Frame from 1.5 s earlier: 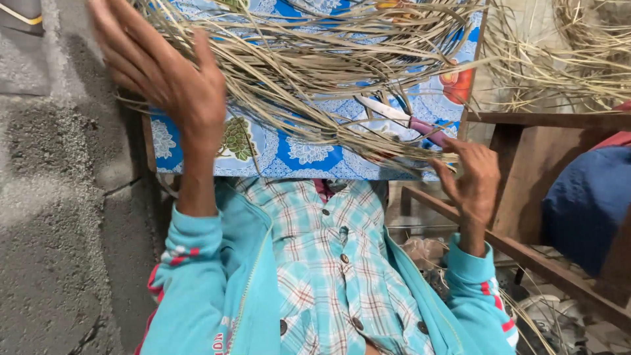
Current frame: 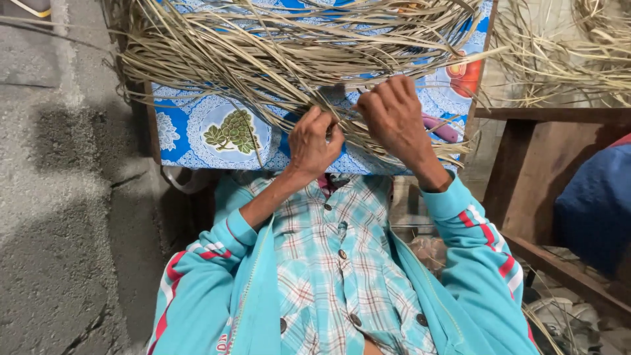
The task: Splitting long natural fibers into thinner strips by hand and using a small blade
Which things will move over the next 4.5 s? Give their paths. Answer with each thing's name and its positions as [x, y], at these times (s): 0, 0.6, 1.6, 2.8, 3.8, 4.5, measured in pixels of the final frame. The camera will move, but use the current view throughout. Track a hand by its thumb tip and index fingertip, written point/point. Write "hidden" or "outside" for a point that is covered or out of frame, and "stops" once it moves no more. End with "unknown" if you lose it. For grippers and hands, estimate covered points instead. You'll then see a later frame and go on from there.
bundle of long dried fiber strips: [291, 99] [272, 94] [279, 93] [294, 96] [294, 88] [273, 98]
left hand: [334, 129]/[336, 128] [332, 121]/[333, 125] [331, 125]/[329, 130] [346, 130]/[345, 132] [352, 107]/[368, 113] outside
right hand: [357, 102]/[361, 105] [329, 139]/[324, 138] [519, 143]/[514, 147] [450, 110]/[463, 97] [375, 158]/[374, 148] [351, 155]/[350, 137]

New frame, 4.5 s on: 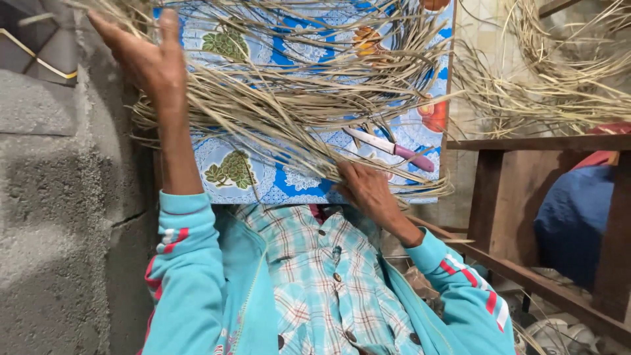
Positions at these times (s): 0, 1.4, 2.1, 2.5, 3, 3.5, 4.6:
bundle of long dried fiber strips: [271, 136] [319, 133] stops
left hand: [165, 12]/[94, 12] outside outside outside outside outside outside
right hand: [343, 183]/[341, 167] outside outside outside outside outside outside

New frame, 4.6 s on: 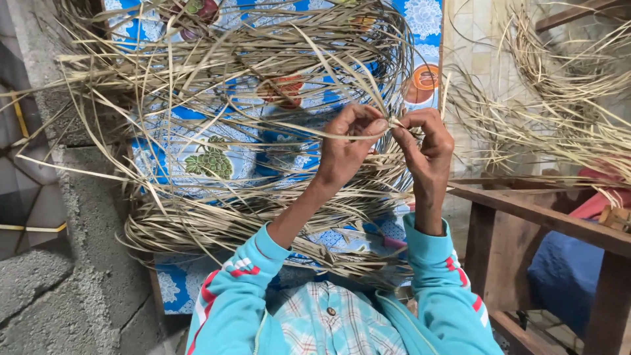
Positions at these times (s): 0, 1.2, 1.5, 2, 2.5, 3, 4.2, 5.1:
knotted bunch of fiber strips: [390, 120] [402, 137] [403, 138] [399, 132] [394, 130] [393, 130] [393, 129] [388, 130]
left hand: [385, 123]/[382, 118] [400, 140]/[398, 138] [403, 142]/[398, 138] [405, 140]/[401, 142] [399, 135]/[397, 134] [400, 140]/[393, 143] [395, 137]/[395, 131] [389, 132]/[386, 133]
right hand: [394, 126]/[397, 125] [412, 135]/[408, 140] [410, 135]/[408, 139] [403, 134]/[406, 121] [398, 137]/[414, 107] [397, 144]/[396, 122] [396, 136]/[401, 115] [392, 135]/[393, 132]

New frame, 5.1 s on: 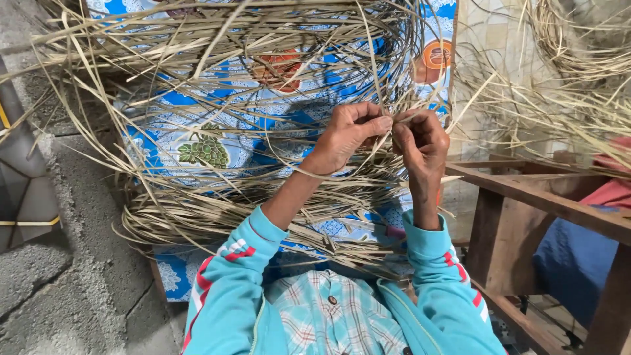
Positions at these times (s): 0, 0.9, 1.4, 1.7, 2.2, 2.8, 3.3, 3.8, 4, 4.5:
knotted bunch of fiber strips: [393, 117] [395, 117] [396, 120] [393, 123] [412, 149] [358, 200] [350, 230] [371, 240] [384, 241] [387, 329]
left hand: [394, 119]/[391, 119] [396, 124]/[395, 123] [396, 128]/[396, 124] [398, 127]/[395, 125] [411, 157]/[402, 155] [358, 206]/[355, 192] [344, 242]/[344, 221] [358, 251]/[368, 231] [373, 269]/[375, 242] [393, 347]/[426, 303]
right hand: [397, 123]/[399, 119] [397, 125]/[403, 111] [398, 128]/[407, 106] [401, 125]/[412, 102] [417, 168]/[419, 155] [358, 212]/[356, 202] [357, 239]/[354, 224] [375, 248]/[376, 230] [390, 242]/[391, 224] [391, 320]/[391, 308]

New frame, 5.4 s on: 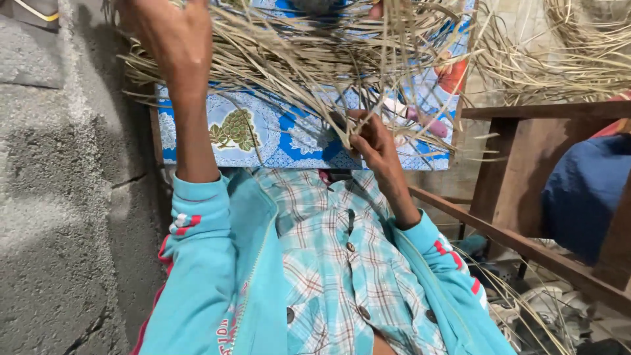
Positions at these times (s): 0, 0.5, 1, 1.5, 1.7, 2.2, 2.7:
knotted bunch of fiber strips: [347, 133] [335, 117] [339, 108] [344, 104] [347, 103] [356, 108] [361, 109]
left hand: outside [345, 125]/[324, 111] [345, 119]/[331, 113] [346, 112]/[343, 100] [349, 111]/[348, 106] [353, 112]/[349, 113] [355, 114]/[351, 98]
right hand: [353, 136]/[349, 118] [341, 116]/[342, 96] [344, 107]/[344, 99] [348, 103]/[344, 99] [351, 104]/[347, 100] [361, 109]/[362, 109] [364, 112]/[362, 116]

